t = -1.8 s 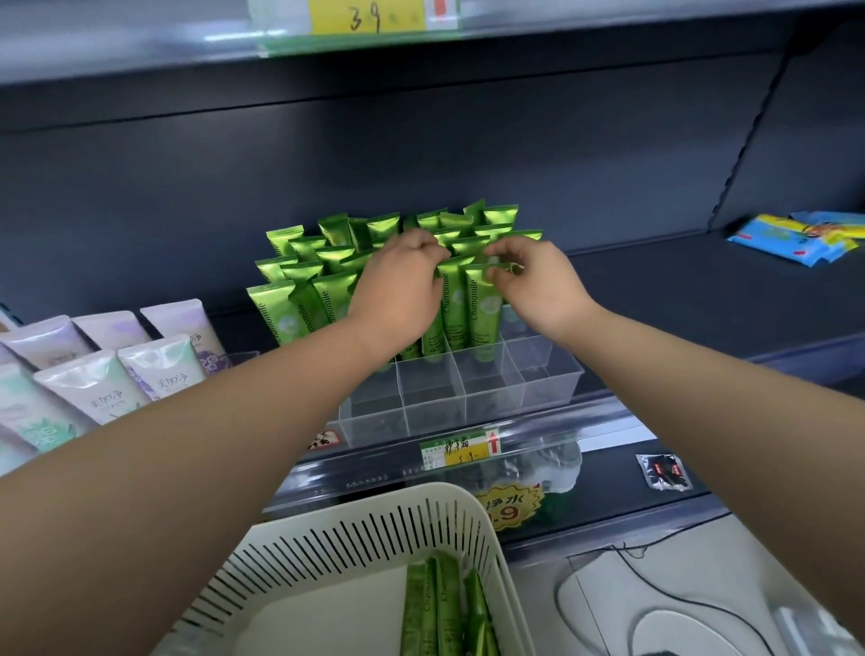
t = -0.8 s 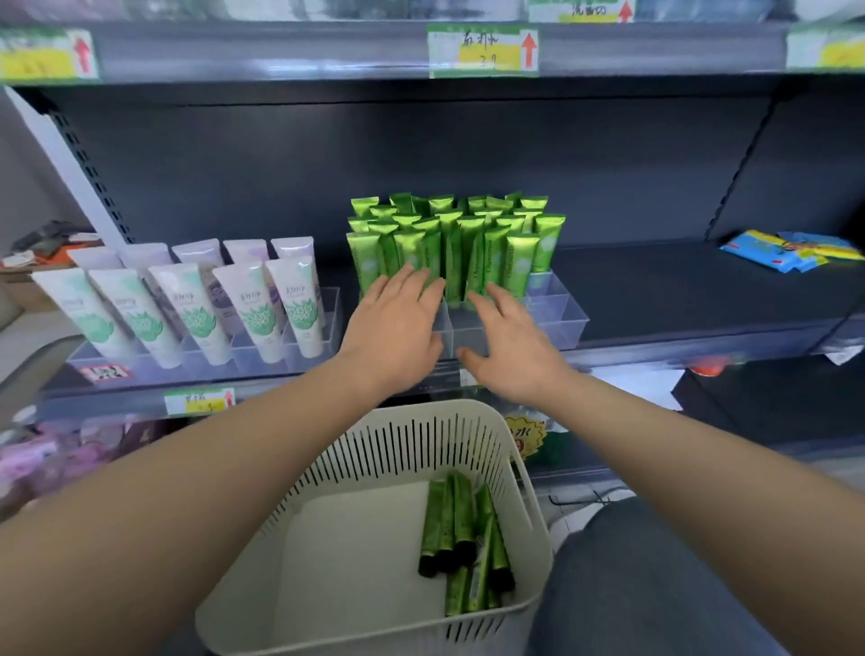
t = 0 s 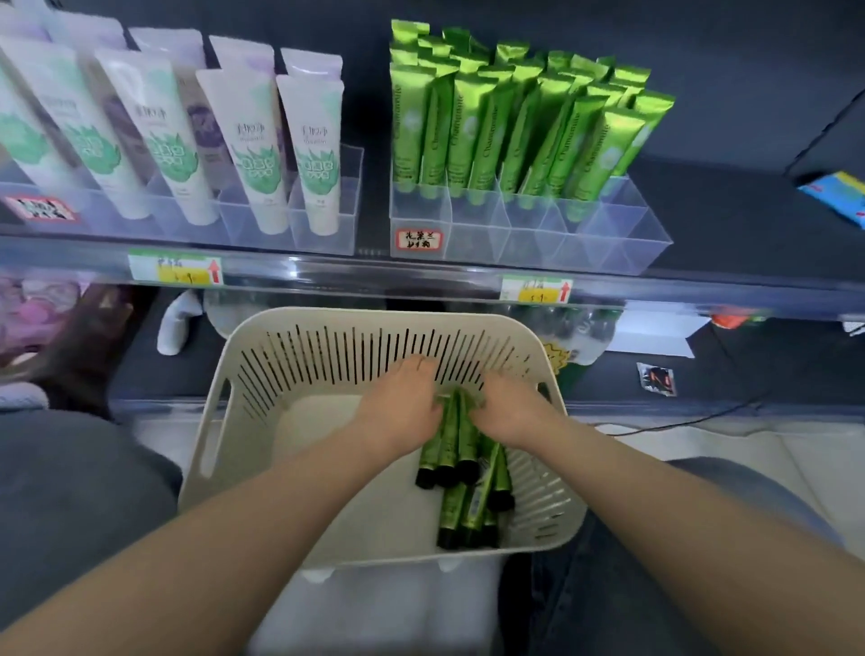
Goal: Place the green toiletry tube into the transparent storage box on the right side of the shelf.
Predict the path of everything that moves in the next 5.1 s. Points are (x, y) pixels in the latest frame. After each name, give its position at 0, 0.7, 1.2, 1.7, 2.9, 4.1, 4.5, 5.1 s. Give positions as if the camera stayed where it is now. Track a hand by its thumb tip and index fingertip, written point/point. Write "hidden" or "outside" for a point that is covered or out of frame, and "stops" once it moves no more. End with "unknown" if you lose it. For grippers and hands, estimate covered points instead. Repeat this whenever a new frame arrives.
green toiletry tube: (449, 441) (452, 448) (445, 464) (429, 440) (572, 281) (623, 145) (608, 170) (620, 161)
green toiletry tube: (468, 437) (470, 443) (468, 457) (458, 443) (591, 289) (643, 151) (623, 171) (650, 157)
left hand: (441, 397)/(436, 357) (445, 412)/(444, 424) (446, 423)/(450, 429) (434, 411)/(433, 415) (591, 248)/(600, 244) (656, 120)/(651, 85) (632, 143)/(638, 107) (625, 123)/(637, 83)
right hand: (473, 409)/(475, 396) (473, 409)/(469, 417) (460, 422)/(460, 425) (445, 420)/(452, 418) (601, 256)/(624, 244) (656, 124)/(690, 107) (632, 154)/(664, 138) (660, 142)/(719, 94)

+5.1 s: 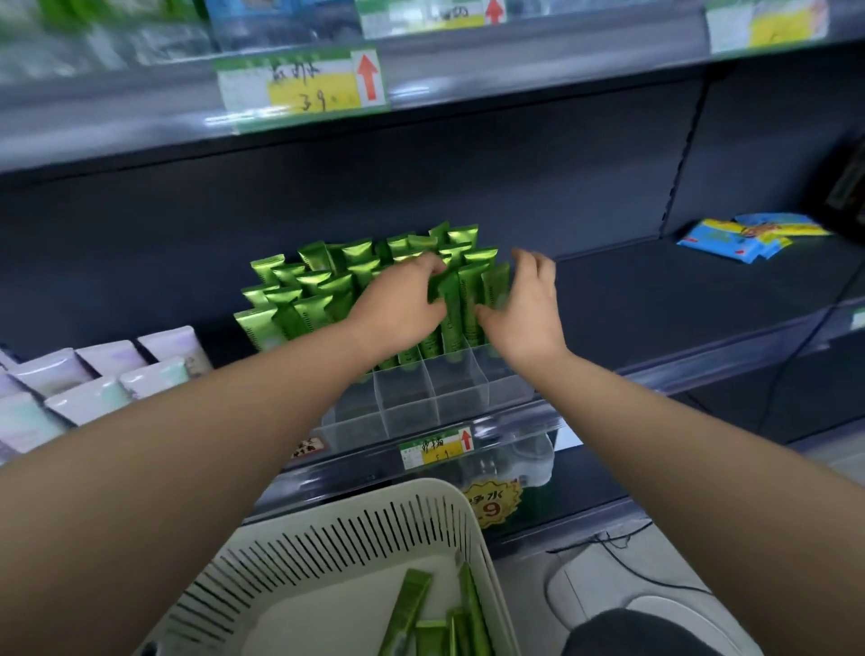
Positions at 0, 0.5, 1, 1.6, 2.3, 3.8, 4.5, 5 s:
green toiletry tube: (406, 614) (406, 614) (406, 614) (406, 614) (421, 602) (315, 553) (259, 359) (271, 379)
green toiletry tube: (431, 638) (431, 638) (431, 638) (431, 638) outside (366, 557) (329, 353) (332, 363)
left hand: (440, 298)/(441, 261) (391, 414)/(395, 353) (363, 546)/(367, 476) (382, 614)/(378, 565) (405, 626)/(405, 596) (307, 539)/(302, 514) (231, 328)/(233, 286) (247, 350)/(254, 312)
right hand: (479, 301)/(511, 249) (409, 439)/(427, 363) (381, 575)/(381, 493) (413, 624)/(421, 585) (424, 645)/(425, 620) (350, 549)/(346, 524) (311, 309)/(305, 281) (317, 325)/(305, 306)

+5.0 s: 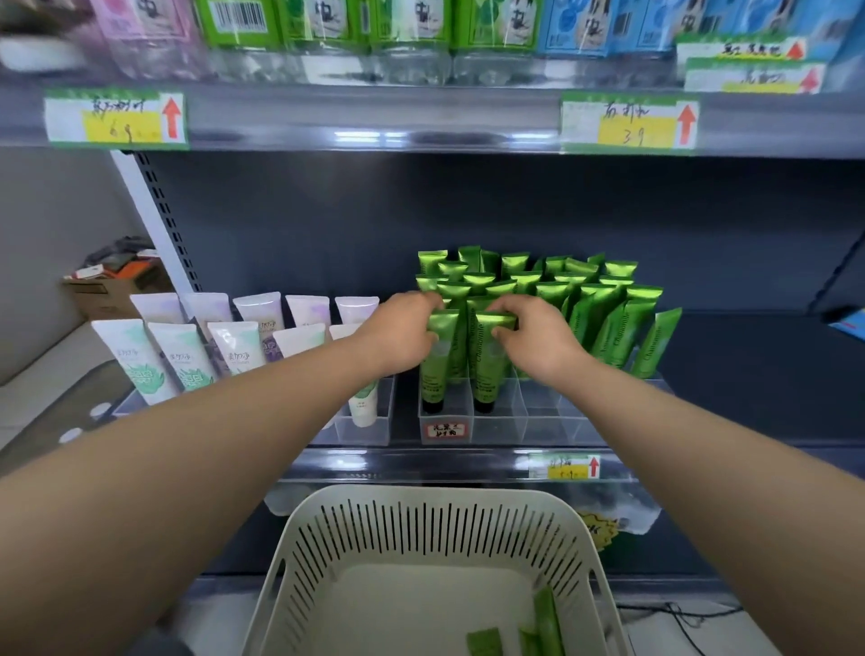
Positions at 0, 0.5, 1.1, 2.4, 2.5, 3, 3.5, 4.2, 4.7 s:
green toiletry tube: (437, 361) (437, 366) (437, 369) (435, 382) stops
green toiletry tube: (485, 642) (485, 642) (485, 642) (485, 642) (485, 642) (485, 642) outside outside outside
green toiletry tube: (530, 642) (530, 642) (530, 642) (530, 642) (530, 642) (530, 642) outside outside outside
left hand: (431, 331)/(437, 299) (429, 341)/(437, 310) (427, 348)/(440, 314) (483, 586)/(480, 512) (481, 601)/(477, 536) (471, 646)/(461, 598) outside/(479, 655) (501, 652)/(497, 625) outside
right hand: (497, 324)/(486, 304) (489, 334)/(477, 313) (486, 356)/(478, 308) (514, 603)/(508, 514) (517, 622)/(506, 535) (529, 645)/(525, 606) (526, 632)/(523, 624) (521, 626)/(517, 619) (507, 650)/(503, 628)

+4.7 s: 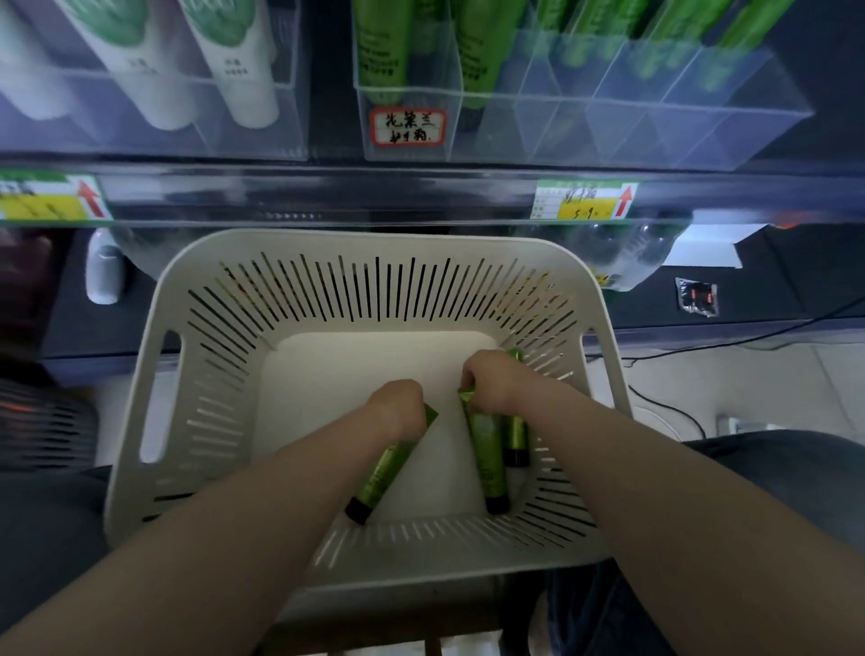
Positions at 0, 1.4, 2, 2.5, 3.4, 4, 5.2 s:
green toiletry tube: (389, 467) (536, 237) outside outside (615, 2) outside outside
green toiletry tube: (487, 452) (636, 255) outside outside outside outside outside
left hand: (410, 423)/(409, 425) (555, 152)/(582, 122) outside outside outside outside (495, 401)/(478, 363)
right hand: (472, 402)/(466, 383) (682, 165)/(668, 159) outside outside outside (771, 21)/outside (529, 399)/(518, 363)

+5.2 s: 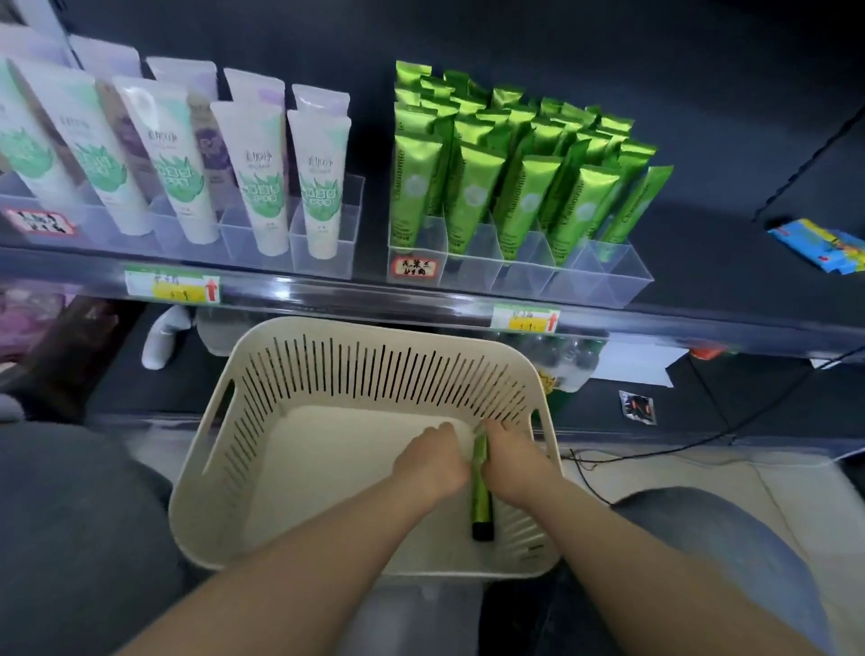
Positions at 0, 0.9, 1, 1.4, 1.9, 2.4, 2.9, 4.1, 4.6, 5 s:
green toiletry tube: (481, 487) (461, 484) (461, 485) (437, 484) (433, 467) (452, 438) (558, 345) (633, 212) (624, 220) (627, 218)
left hand: (462, 462)/(452, 433) (433, 482)/(427, 481) (431, 479)/(425, 477) (419, 463)/(426, 471) (432, 450)/(435, 451) (467, 437)/(457, 428) (567, 338)/(561, 335) (620, 221)/(615, 192) (624, 238)/(620, 222) (615, 243)/(604, 212)
right hand: (490, 464)/(482, 436) (461, 477)/(460, 483) (456, 482)/(459, 486) (427, 482)/(432, 479) (424, 436)/(419, 451) (455, 419)/(445, 415) (571, 327)/(559, 335) (641, 212)/(635, 203) (623, 220)/(624, 214) (627, 221)/(650, 199)

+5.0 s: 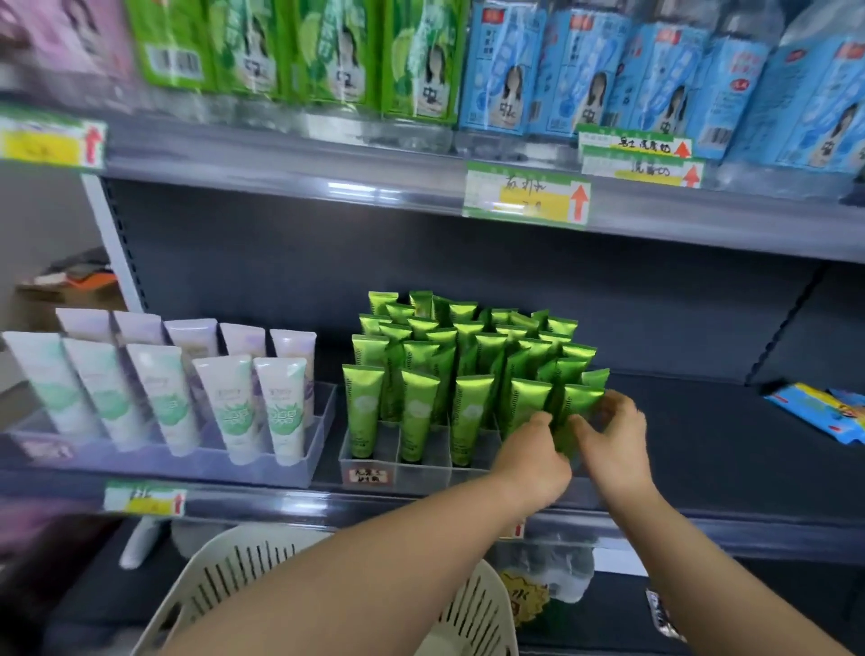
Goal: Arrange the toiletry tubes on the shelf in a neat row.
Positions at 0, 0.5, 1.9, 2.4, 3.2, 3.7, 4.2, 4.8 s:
pale purple tube: (86, 326) (86, 326) (86, 326) (86, 326) (86, 326) (105, 344) (110, 342) (90, 346)
left hand: (556, 451)/(548, 415) (466, 448)/(469, 410) (50, 348)/(78, 320) (60, 348)/(86, 328) (71, 332)/(86, 319) (94, 310)/(118, 288) (93, 322)/(123, 308) (97, 302)/(133, 282)
right hand: (573, 423)/(595, 398) (543, 430)/(570, 386) (76, 353)/(91, 332) (87, 362)/(88, 353) (39, 323)/(78, 317) (131, 326)/(137, 311) (153, 332)/(149, 331) (155, 306)/(174, 290)

